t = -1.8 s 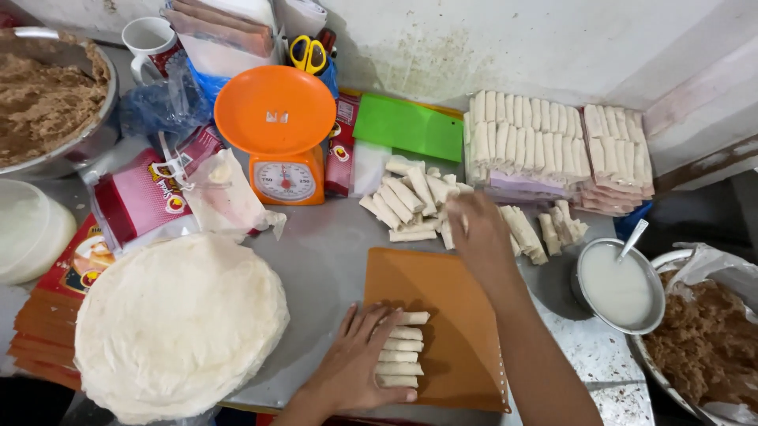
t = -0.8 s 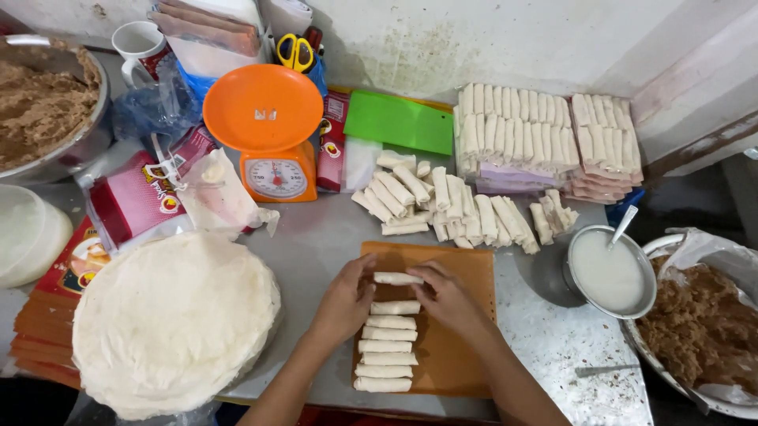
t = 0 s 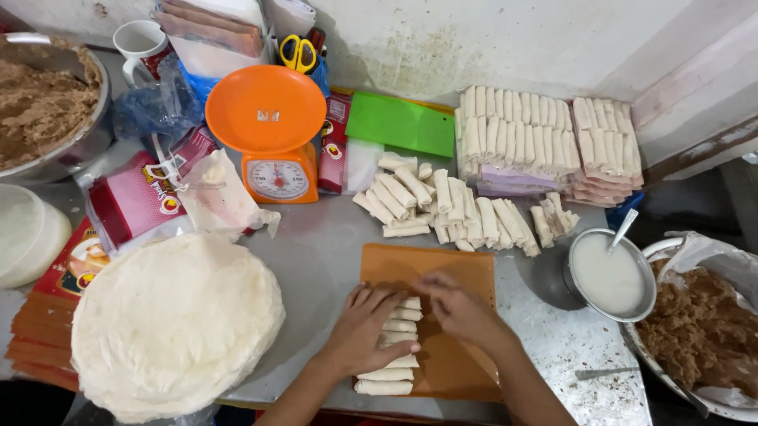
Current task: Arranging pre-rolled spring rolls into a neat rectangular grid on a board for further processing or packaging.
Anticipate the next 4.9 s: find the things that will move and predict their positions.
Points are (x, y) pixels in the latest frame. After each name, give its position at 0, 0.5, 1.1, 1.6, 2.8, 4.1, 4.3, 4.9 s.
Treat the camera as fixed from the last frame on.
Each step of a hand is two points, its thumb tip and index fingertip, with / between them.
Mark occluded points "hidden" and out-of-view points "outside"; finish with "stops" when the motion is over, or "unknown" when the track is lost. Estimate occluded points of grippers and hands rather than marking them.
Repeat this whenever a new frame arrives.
spring roll: hidden (453, 195) (401, 297) (398, 303) (398, 303) (398, 303) (398, 303) hidden
spring roll: hidden hidden hidden (461, 205) (401, 293) (402, 296) (402, 296) hidden
spring roll: hidden hidden hidden hidden hidden (396, 193) (400, 193) (402, 262)
left hand: (418, 347)/(409, 295) (414, 334)/(403, 292) (413, 338)/(403, 298) (407, 324)/(401, 294) (414, 316)/(404, 290) (422, 313)/(401, 267) (422, 309)/(399, 265) (418, 308)/(399, 272)
right hand: (435, 307)/(409, 286) (463, 206)/(465, 193) (417, 288)/(408, 274) (476, 221)/(470, 216) (414, 283)/(402, 271) (395, 216)/(403, 191) (412, 208)/(422, 214) (420, 269)/(413, 257)

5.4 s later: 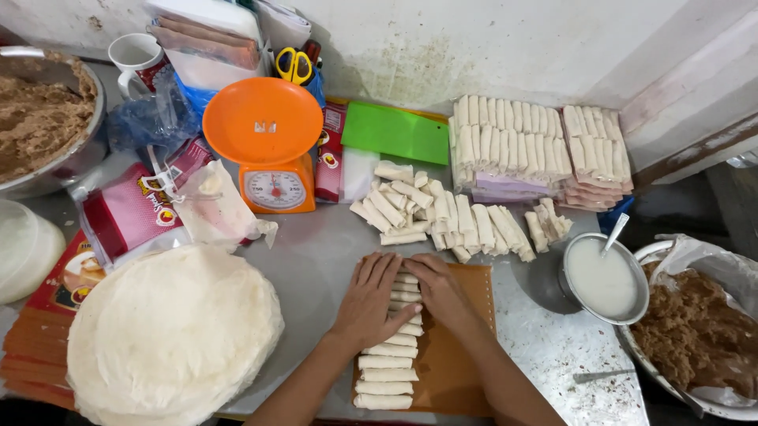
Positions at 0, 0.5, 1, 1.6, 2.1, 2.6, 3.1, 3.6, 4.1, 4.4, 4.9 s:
orange-brown board: (426, 334) (426, 334) (426, 334) (426, 334) (427, 332) (409, 329) stops
spring roll: hidden hidden hidden hidden hidden hidden hidden (419, 300) (426, 396) stops
spring roll: hidden hidden hidden hidden hidden hidden hidden (445, 307) (441, 313) (430, 378) (428, 383)
left hand: (418, 305)/(400, 257) (362, 295)/(353, 250) (348, 372)/(350, 308) (370, 382)/(368, 381) (337, 364)/(335, 330) (335, 348)/(324, 315) (389, 219)/(372, 220) (412, 316)/(415, 303) (415, 393)/(421, 390) (417, 394)/(424, 392) (423, 408)/(430, 373)
right hand: (420, 275)/(403, 263) (426, 287)/(423, 255) (437, 345)/(426, 300) (479, 305)/(461, 284) (488, 318)/(481, 298) (439, 312)/(443, 291) (398, 222)/(402, 214) (455, 314)/(452, 307) (451, 325)/(446, 304) (444, 383)/(428, 375) (488, 250)/(479, 226)

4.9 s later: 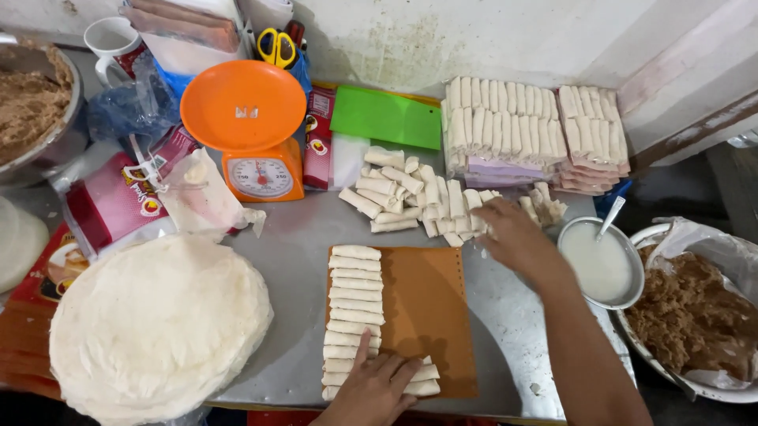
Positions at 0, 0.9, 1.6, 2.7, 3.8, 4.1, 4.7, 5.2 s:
spring roll: hidden (428, 340) (415, 356) stops
spring roll: hidden hidden (501, 211) (411, 345) (416, 348) (416, 348) (416, 348) hidden
spring roll: hidden hidden hidden (507, 215) (417, 335) (417, 335) (417, 335) hidden
spring roll: hidden hidden hidden hidden hidden hidden (425, 295) (414, 312)
left hand: (414, 397)/(420, 363) (416, 394)/(419, 373) (415, 398)/(417, 355) (422, 396)/(413, 343) (432, 396)/(416, 331) (433, 400)/(415, 324) (433, 398)/(417, 325) (450, 403)/(418, 310)
right hand: (479, 238)/(471, 213) (452, 345)/(441, 330) (511, 215)/(509, 211) (525, 236)/(522, 218) (441, 326)/(417, 315) (478, 248)/(481, 227) (444, 305)/(436, 292) (456, 287)/(443, 271)

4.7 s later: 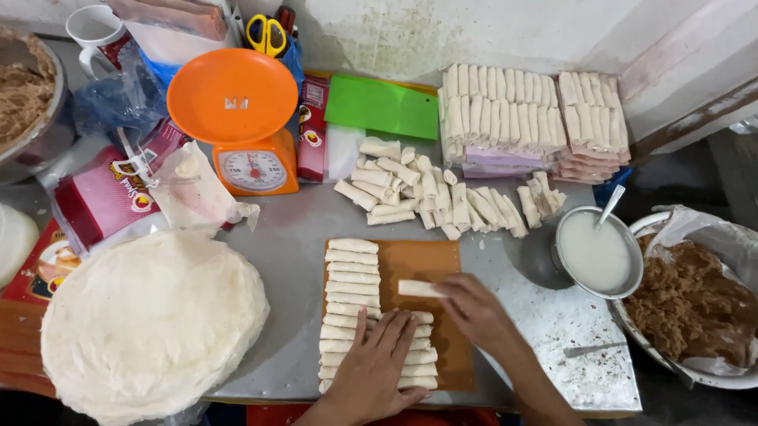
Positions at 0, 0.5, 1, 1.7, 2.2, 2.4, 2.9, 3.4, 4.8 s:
spring roll: (423, 289) (412, 307) stops
spring roll: hidden hidden (479, 211) (411, 298) (404, 295) stops
spring roll: hidden hidden hidden hidden (471, 213) (414, 278) (407, 284) stops
spring roll: hidden hidden hidden hidden hidden hidden (426, 181) (403, 270) (406, 273)
left hand: (431, 391)/(414, 319) (449, 396)/(416, 305) (447, 387)/(415, 304) (448, 372)/(413, 298) (444, 358)/(409, 292) (442, 357)/(413, 297) (443, 352)/(412, 285) (441, 352)/(411, 289) (439, 321)/(408, 261)
right hand: (442, 299)/(433, 286) (454, 280)/(440, 264) (496, 232)/(493, 217) (432, 307)/(412, 291) (487, 226)/(485, 214) (434, 286)/(420, 273) (421, 193)/(430, 188) (423, 274)/(412, 262) (434, 233)/(441, 212)

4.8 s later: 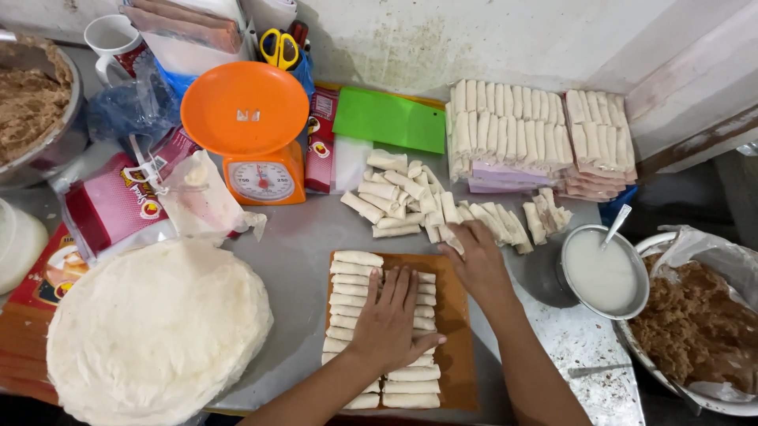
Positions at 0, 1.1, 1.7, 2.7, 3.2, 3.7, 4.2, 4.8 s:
spring roll: (451, 239) (410, 264) (413, 259) stops
left hand: (446, 336)/(415, 274) (410, 386)/(400, 382) (410, 397)/(397, 389) (403, 328)/(399, 332) (402, 294)/(401, 288) (315, 291)/(328, 254) (295, 367)/(313, 304) (355, 386)/(359, 376)
right hand: (442, 246)/(450, 225) (438, 270)/(424, 250) (446, 262)/(435, 245) (445, 264)/(433, 247) (446, 263)/(434, 247) (447, 289)/(449, 255) (474, 344)/(464, 298) (501, 332)/(504, 290)

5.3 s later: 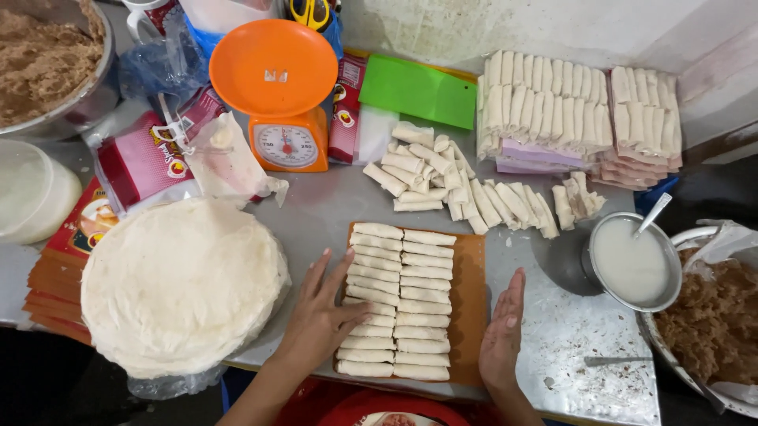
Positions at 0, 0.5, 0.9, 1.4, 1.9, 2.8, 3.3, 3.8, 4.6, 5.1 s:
spring roll: (377, 263) (377, 263) (377, 263) (377, 263) (373, 259) (496, 279) (492, 284) stops
left hand: (367, 315)/(375, 308) (368, 287)/(372, 283) (372, 256)/(372, 255) (364, 241)/(366, 232) (355, 258)/(360, 253) (354, 255)/(358, 240) (354, 279)/(360, 259) (352, 272)/(358, 253) (344, 302)/(345, 286) (347, 311)/(346, 294)
right hand: (514, 317)/(521, 276) (512, 315)/(522, 276) (511, 313)/(522, 276) (411, 255)/(409, 249) (388, 254)/(391, 257) (508, 279)/(506, 277) (394, 284)/(391, 274) (388, 296)/(389, 283) (389, 315)/(389, 301) (386, 325)/(390, 315)

